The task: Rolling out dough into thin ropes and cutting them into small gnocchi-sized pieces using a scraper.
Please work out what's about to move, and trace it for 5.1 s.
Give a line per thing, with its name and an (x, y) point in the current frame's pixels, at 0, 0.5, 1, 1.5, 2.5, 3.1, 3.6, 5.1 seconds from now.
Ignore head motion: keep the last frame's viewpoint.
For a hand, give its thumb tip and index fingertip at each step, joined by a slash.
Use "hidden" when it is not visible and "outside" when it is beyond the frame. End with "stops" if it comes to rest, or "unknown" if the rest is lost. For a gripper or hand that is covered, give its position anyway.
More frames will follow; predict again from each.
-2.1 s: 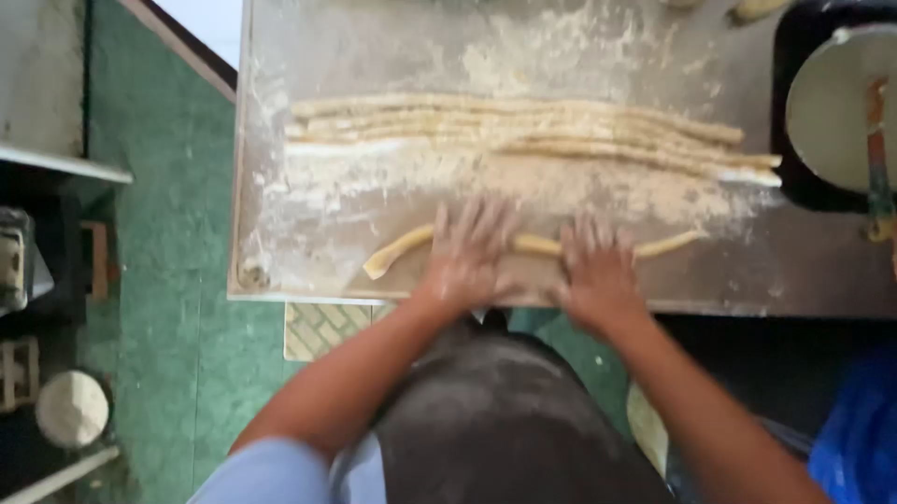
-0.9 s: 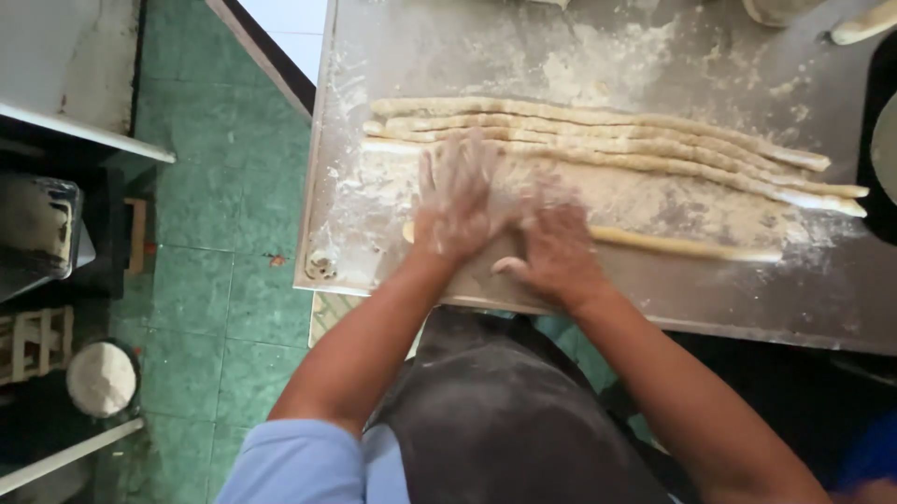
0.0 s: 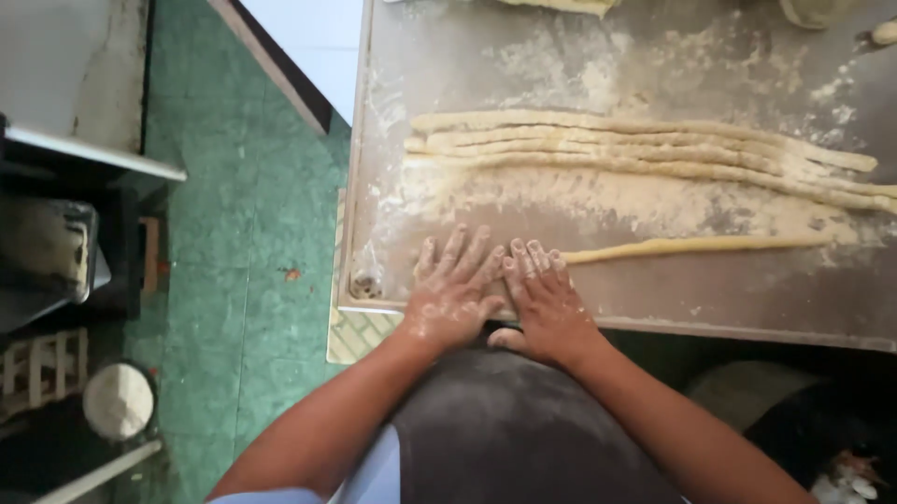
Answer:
long thin dough rope: (617, 252) (609, 244) (608, 255) (611, 231) (613, 232) (612, 254) (610, 244) (661, 236)
left hand: (508, 290)/(498, 233) (495, 246)/(478, 187) (494, 243)/(465, 171) (652, 288)/(649, 216) (700, 285)/(700, 221) (699, 325)/(687, 256) (749, 314)/(737, 241) (557, 295)/(547, 222)
right hand: (489, 324)/(509, 243) (481, 274)/(507, 206) (501, 288)/(520, 220) (615, 289)/(634, 224) (679, 309)/(709, 233) (725, 332)/(766, 253) (739, 328)/(784, 256) (630, 299)/(650, 229)

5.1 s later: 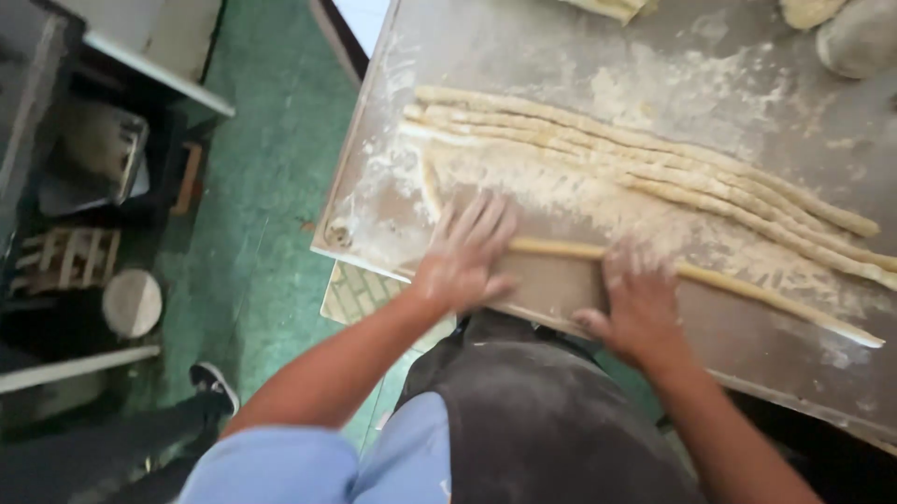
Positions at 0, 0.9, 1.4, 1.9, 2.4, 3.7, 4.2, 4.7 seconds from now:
long thin dough rope: (624, 256) (612, 195) (634, 193) stops
piece of pale yellow dough: (810, 11) (810, 11) (810, 11) outside (556, 259) (558, 252) (592, 272) (619, 251)
left hand: (508, 289)/(512, 216) (528, 208)/(530, 169) (695, 123)/(711, 74) outside (555, 275)/(571, 229) (602, 258)/(609, 237) (589, 275)/(592, 259) (643, 261)/(654, 202)
right hand: (579, 311)/(615, 246) (587, 252)/(621, 214) (680, 264)/(709, 240) (687, 265)/(711, 244) (683, 269)/(703, 256) (546, 264)/(565, 223) (595, 282)/(593, 268) (649, 247)/(664, 212)

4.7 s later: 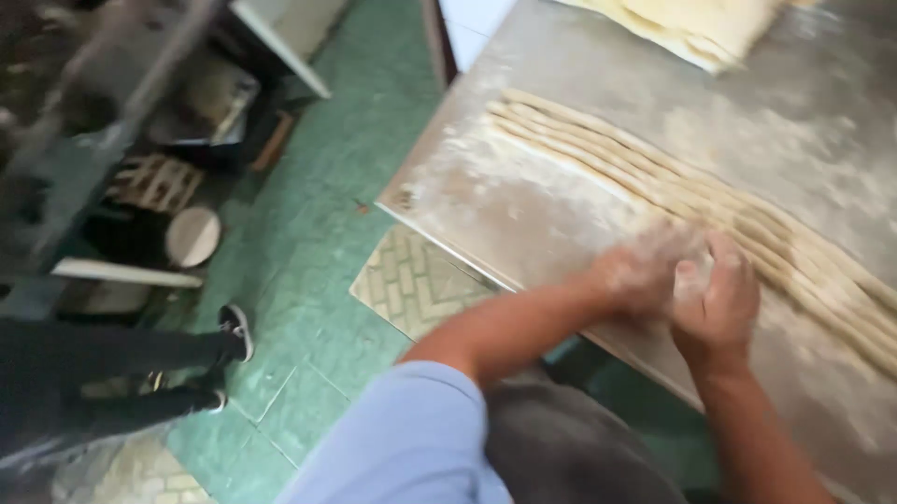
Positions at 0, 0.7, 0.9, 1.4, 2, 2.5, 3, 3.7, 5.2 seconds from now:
piece of pale yellow dough: (659, 277) (612, 292) (634, 271) (646, 295) (649, 283) (648, 279) (639, 315) (644, 272) (606, 308)
left hand: (679, 298)/(704, 245) (642, 355)/(671, 298) (671, 312)/(701, 253) (633, 346)/(666, 294) (676, 311)/(700, 275) (666, 314)/(698, 265) (623, 368)/(642, 303) (661, 243)/(658, 189) (541, 301)/(552, 243)
right hand: (689, 272)/(712, 245) (603, 329)/(622, 279) (631, 278)/(674, 227) (615, 324)/(643, 276) (644, 297)/(700, 250) (635, 287)/(691, 235) (624, 344)/(653, 296) (664, 279)/(700, 275) (646, 367)/(688, 323)

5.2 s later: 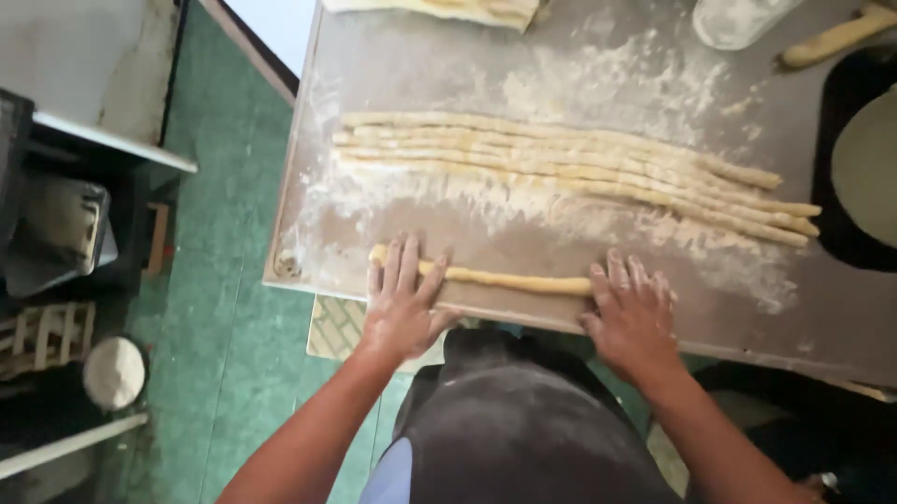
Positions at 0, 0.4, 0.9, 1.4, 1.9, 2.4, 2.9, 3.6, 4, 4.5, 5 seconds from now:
piece of pale yellow dough: (516, 281) (539, 251) (553, 237) (561, 279) (555, 275) (551, 244) (535, 263) (519, 232) (523, 216) (502, 232) (502, 259)
left hand: (459, 299)/(445, 239) (615, 252)/(624, 197) (485, 223)/(467, 203) (518, 272)/(518, 228) (512, 294)/(507, 237) (502, 205)/(478, 151) (465, 276)/(455, 218) (437, 185)/(405, 134) (411, 176)/(382, 125) (409, 219)/(401, 179) (396, 293)/(393, 242)
right hand: (579, 311)/(596, 256) (605, 261)/(616, 251) (652, 278)/(662, 264) (473, 338)/(488, 257) (486, 309)/(509, 235) (478, 257)/(520, 188) (439, 319)/(463, 237) (434, 265)/(453, 188) (429, 238)/(447, 179) (392, 293)/(408, 214) (407, 338)/(418, 257)

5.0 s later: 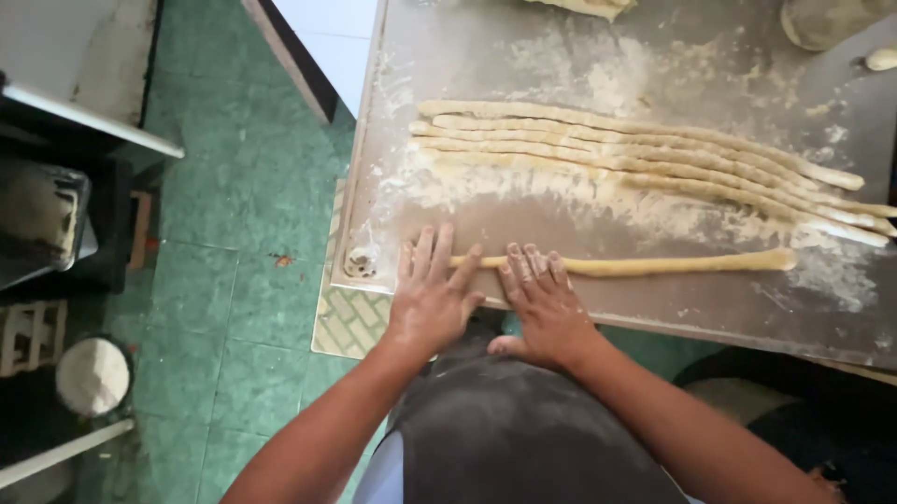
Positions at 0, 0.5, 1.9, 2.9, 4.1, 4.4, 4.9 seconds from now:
piece of pale yellow dough: (600, 267) (595, 251) (625, 264) (619, 245) (634, 253) (632, 238) (639, 270)
left hand: (482, 301)/(480, 248) (482, 260)/(466, 201) (620, 310)/(618, 248) (532, 220)/(520, 172) (634, 283)/(623, 216) (638, 250)/(617, 192) (686, 321)/(672, 239)
right hand: (491, 348)/(504, 264) (497, 296)/(523, 221) (620, 332)/(639, 256) (570, 269)/(609, 198) (615, 324)/(650, 246) (648, 284)/(679, 220) (686, 349)/(714, 273)

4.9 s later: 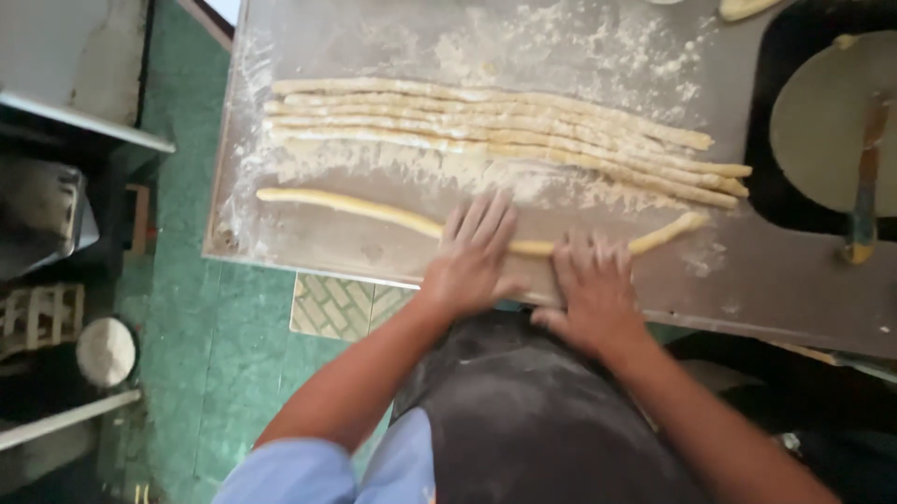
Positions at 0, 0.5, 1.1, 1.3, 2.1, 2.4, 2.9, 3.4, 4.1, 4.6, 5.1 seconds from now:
piece of pale yellow dough: (484, 241) (471, 221) (466, 233) (475, 233) (490, 222) (496, 221) (490, 227) (507, 234) (503, 233) (505, 228) (504, 242)
left hand: (525, 289)/(510, 209) (520, 253)/(521, 192) (644, 299)/(629, 225) (651, 258)/(640, 182) (690, 315)/(684, 227) (696, 287)/(685, 204) (708, 375)/(689, 278) (719, 312)/(710, 234) (690, 305)/(702, 246) (693, 326)/(700, 263) (702, 328)/(709, 261)
right hand: (535, 318)/(560, 242) (575, 299)/(602, 239) (613, 293)/(637, 238) (622, 275)/(663, 206) (654, 273)/(689, 209) (668, 267)/(708, 199) (674, 321)/(692, 271) (712, 292)/(729, 249) (646, 307)/(683, 229) (665, 346)/(716, 264) (676, 338)/(716, 258)

